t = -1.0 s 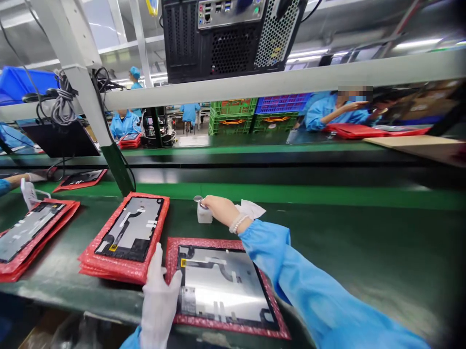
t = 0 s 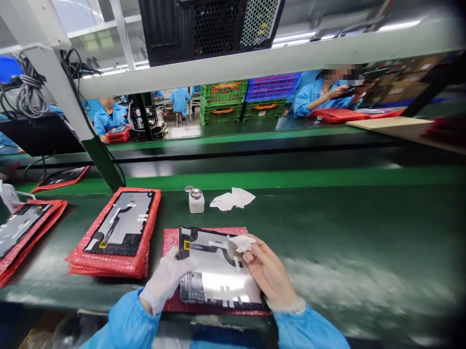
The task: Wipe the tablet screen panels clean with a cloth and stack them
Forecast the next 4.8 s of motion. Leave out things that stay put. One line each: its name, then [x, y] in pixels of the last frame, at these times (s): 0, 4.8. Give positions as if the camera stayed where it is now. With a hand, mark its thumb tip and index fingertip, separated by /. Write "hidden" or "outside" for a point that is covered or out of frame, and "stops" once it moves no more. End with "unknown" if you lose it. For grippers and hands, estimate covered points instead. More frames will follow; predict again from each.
white wiping cloth: [242, 242] [266, 227]
left hand: [193, 257]/[197, 259] [177, 283]/[190, 271]
right hand: [253, 242]/[248, 236] [271, 228]/[263, 227]

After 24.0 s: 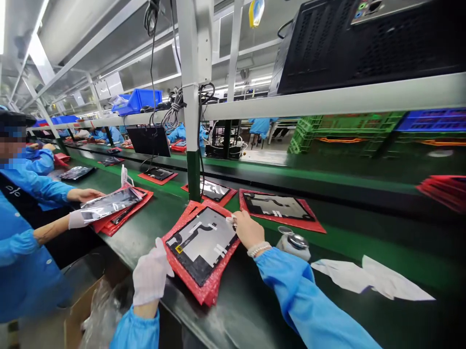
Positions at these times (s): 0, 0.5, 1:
white wiping cloth: [232, 222] [289, 288] outside
tablet screen panel: [202, 242] [258, 321] outside
red bubble wrap sleeve: [202, 248] [269, 314] outside
left hand: [160, 262]/[158, 242] [203, 338]/[209, 329] outside

